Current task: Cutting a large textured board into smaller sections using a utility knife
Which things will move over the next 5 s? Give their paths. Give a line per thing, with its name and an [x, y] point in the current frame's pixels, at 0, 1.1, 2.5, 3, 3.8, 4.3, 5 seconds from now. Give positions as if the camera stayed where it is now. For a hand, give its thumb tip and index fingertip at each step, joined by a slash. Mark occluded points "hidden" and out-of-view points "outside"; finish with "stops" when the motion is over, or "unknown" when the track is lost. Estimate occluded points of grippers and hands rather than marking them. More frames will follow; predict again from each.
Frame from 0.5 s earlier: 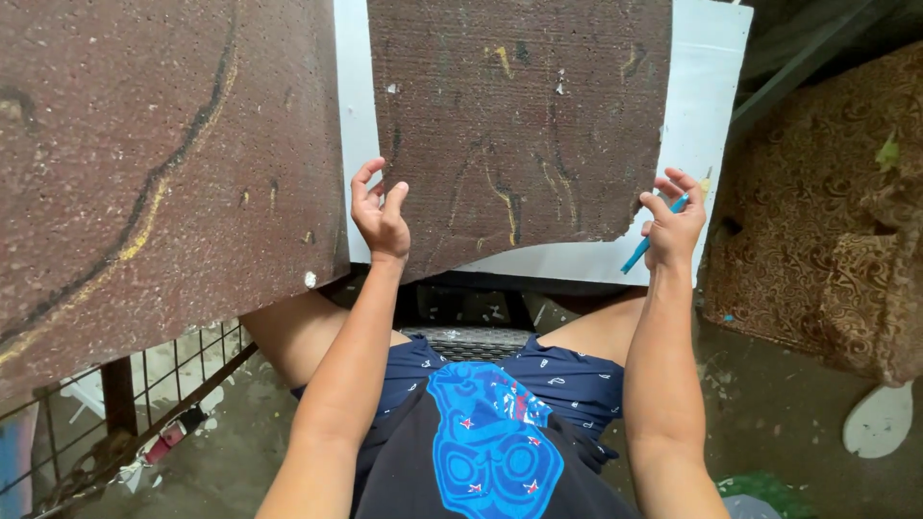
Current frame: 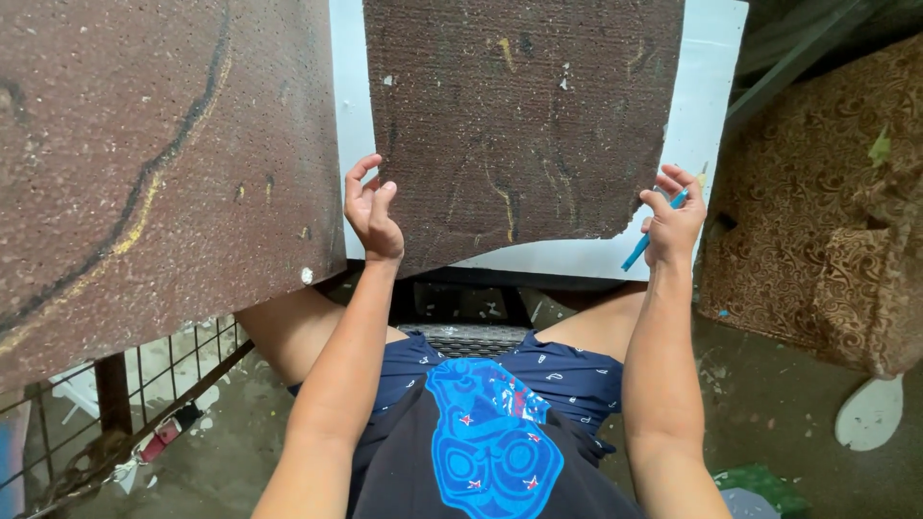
brown textured board piece with a curved edge: [519, 112] [530, 126] [511, 131] [503, 142] [556, 155] [538, 145] [588, 151]
blue utility knife: [653, 231] [657, 244] [657, 241] [656, 256] [772, 225] [695, 247] [747, 244]
left hand: [392, 182]/[376, 159] [390, 207]/[382, 186] [392, 198]/[381, 180] [389, 221]/[385, 204] [452, 203]/[452, 185] [405, 123]/[410, 93] [458, 157]/[448, 150]
right hand: [646, 192]/[667, 169] [663, 173]/[657, 193] [641, 202]/[647, 186] [629, 225]/[636, 204] [729, 199]/[730, 163] [671, 206]/[693, 172] [734, 193]/[752, 171]

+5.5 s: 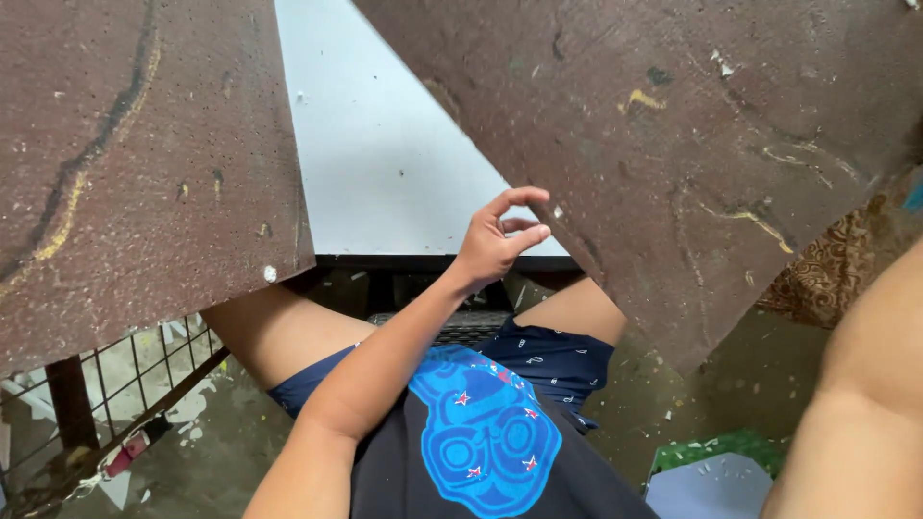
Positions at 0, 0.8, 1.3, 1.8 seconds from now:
brown textured board piece with a curved edge: [663, 130] [541, 178] [512, 155] [511, 136]
blue utility knife: [741, 140] [785, 23] outside hidden
left hand: [547, 228]/[540, 197] [570, 352]/[587, 288] [574, 311]/[579, 248] [494, 196]/[505, 186]

